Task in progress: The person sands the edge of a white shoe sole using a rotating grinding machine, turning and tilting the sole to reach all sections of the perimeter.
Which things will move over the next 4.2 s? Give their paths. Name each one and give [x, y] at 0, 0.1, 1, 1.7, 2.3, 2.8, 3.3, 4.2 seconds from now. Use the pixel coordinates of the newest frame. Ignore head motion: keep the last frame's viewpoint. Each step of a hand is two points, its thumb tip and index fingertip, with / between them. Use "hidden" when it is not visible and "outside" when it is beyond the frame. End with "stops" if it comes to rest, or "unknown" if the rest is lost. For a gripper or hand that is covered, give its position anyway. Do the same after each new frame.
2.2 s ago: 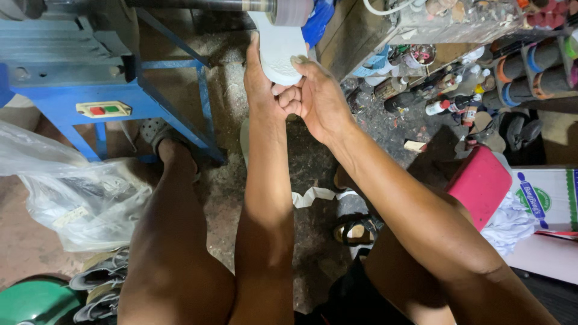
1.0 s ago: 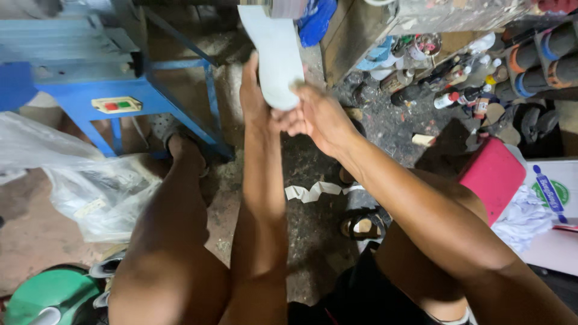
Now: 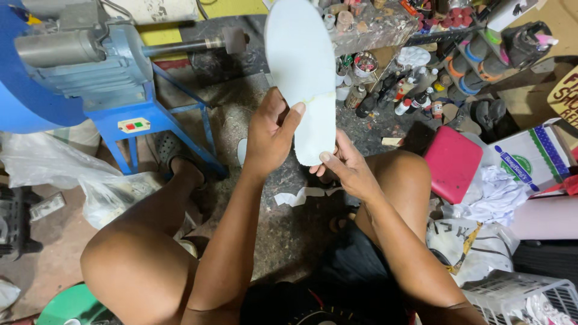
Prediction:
white shoe sole: [305, 77] [307, 74] [294, 104] [282, 114] [248, 127] [233, 122] [221, 123] [221, 125]
left hand: [301, 107]/[301, 94] [298, 103]/[301, 95] [257, 102]/[256, 87] [234, 117]/[249, 103] [224, 114]/[254, 101] [236, 101]/[271, 94] [227, 106]/[258, 94] [197, 113]/[236, 101]
right hand: [322, 154]/[316, 130] [325, 153]/[318, 129] [374, 111]/[335, 109] [349, 125]/[328, 113] [273, 180]/[273, 144] [245, 203]/[241, 153] [239, 205]/[232, 154] [240, 203]/[234, 155]

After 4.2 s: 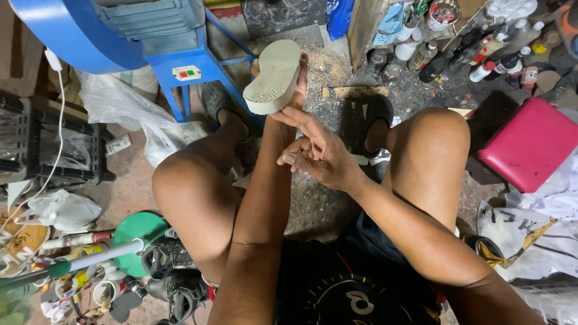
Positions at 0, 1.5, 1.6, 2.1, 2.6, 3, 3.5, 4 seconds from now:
white shoe sole: [275, 76] [277, 75] [280, 71] [287, 30] [288, 20] stops
left hand: [252, 62]/[293, 52] [245, 64]/[279, 47] [248, 62]/[277, 48] [279, 41]/[302, 29] [275, 31]/[301, 21] [277, 25]/[299, 17] [276, 24]/[298, 19] [279, 27]/[300, 22]
right hand: [287, 158]/[287, 107] [306, 96]/[290, 99] [304, 91]/[291, 95] [306, 46]/[296, 55] [298, 34]/[294, 38] [299, 26]/[295, 28] stops

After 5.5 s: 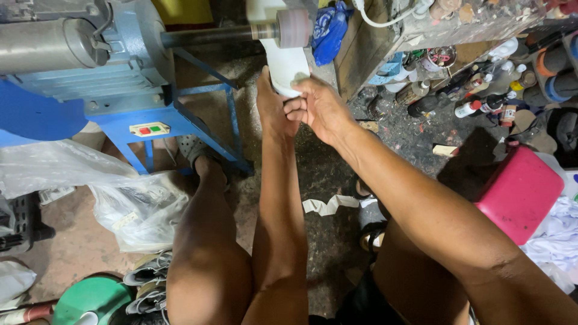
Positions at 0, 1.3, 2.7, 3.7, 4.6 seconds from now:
white shoe sole: [284, 53] [286, 55] [283, 60] [292, 55] [300, 56]
left hand: [261, 68]/[289, 60] [264, 57]/[284, 49] [261, 66]/[290, 54] [269, 67]/[296, 56] [279, 66]/[307, 57]
right hand: [297, 83]/[287, 82] [304, 64]/[288, 75] [306, 78]/[291, 90] [311, 75]/[293, 86] [318, 81]/[301, 92]

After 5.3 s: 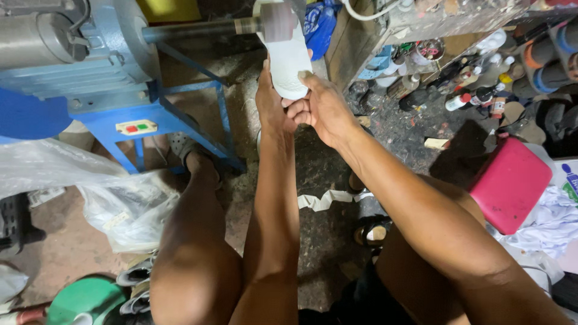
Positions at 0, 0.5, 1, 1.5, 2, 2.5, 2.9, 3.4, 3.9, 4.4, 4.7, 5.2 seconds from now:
white shoe sole: [285, 50] [279, 47] [272, 55] [267, 50] [294, 108] [311, 161] [322, 171] [392, 156] [387, 166] [388, 170] [388, 172] [346, 204]
left hand: [265, 62]/[292, 49] [256, 59]/[282, 50] [250, 61]/[283, 51] [245, 60]/[272, 59] [269, 110]/[282, 104] [299, 144]/[321, 138] [291, 159]/[305, 167] [322, 199]/[308, 146] [321, 200]/[297, 141] [307, 194]/[293, 140] [303, 193]/[295, 141] [258, 180]/[282, 134]
right hand: [305, 73]/[287, 85] [297, 68]/[281, 78] [293, 74]/[277, 87] [286, 74]/[270, 84] [317, 145]/[306, 148] [307, 237]/[306, 213] [299, 243]/[291, 223] [332, 191]/[324, 177] [334, 191]/[326, 176] [325, 196]/[318, 180] [320, 198]/[319, 178] [297, 217]/[309, 188]

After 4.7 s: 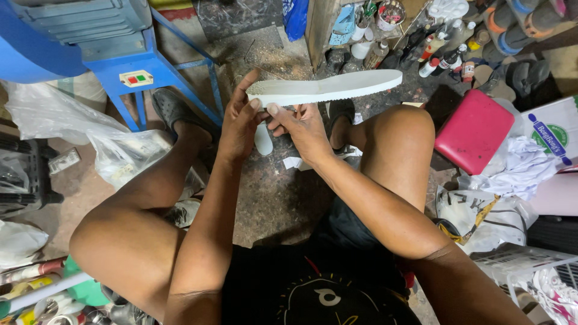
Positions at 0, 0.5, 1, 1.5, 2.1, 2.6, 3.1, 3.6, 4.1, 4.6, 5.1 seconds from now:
white shoe sole: [323, 88] [294, 117] [240, 117] [243, 117] [247, 111] [248, 122] [252, 118] [264, 90] [275, 97] [271, 91] [271, 95]
left hand: [258, 101]/[256, 73] [224, 90]/[246, 69] [203, 88]/[234, 82] [212, 89]/[242, 83] [205, 94]/[224, 86] [201, 90]/[232, 77] [214, 80]/[220, 59] [225, 53]/[238, 30] [226, 52]/[241, 36] [246, 64]/[243, 39] [254, 57]/[247, 36]
right hand: [273, 108]/[275, 100] [256, 123]/[265, 103] [253, 147]/[250, 110] [254, 147]/[254, 107] [254, 138]/[256, 109] [260, 134]/[256, 113] [295, 101]/[238, 119] [279, 124]/[270, 90] [300, 95]/[259, 99] [276, 111]/[279, 85] [272, 123]/[279, 85]

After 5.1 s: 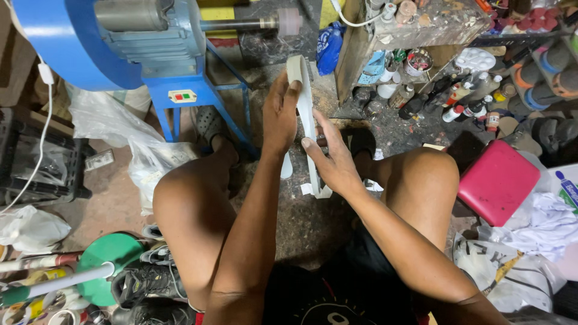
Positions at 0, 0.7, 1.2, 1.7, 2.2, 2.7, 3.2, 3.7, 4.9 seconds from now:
white shoe sole: [306, 119] [307, 115] [301, 87] [299, 70] [298, 70] [296, 74] [298, 82] [306, 74] [308, 75]
left hand: [296, 84]/[291, 66] [270, 83]/[303, 75] [278, 70]/[295, 60] [275, 60]/[292, 52] [275, 57]/[293, 51] [273, 62]/[290, 54] [274, 69]/[292, 60] [286, 62]/[307, 52] [285, 63]/[306, 56]
right hand: [305, 144]/[315, 110] [321, 101]/[292, 110] [315, 81]/[307, 85] [311, 60]/[306, 65] [309, 62]/[303, 66] [307, 69]/[302, 73] [310, 75]/[301, 76] [318, 66]/[312, 69] [320, 70]/[313, 71]

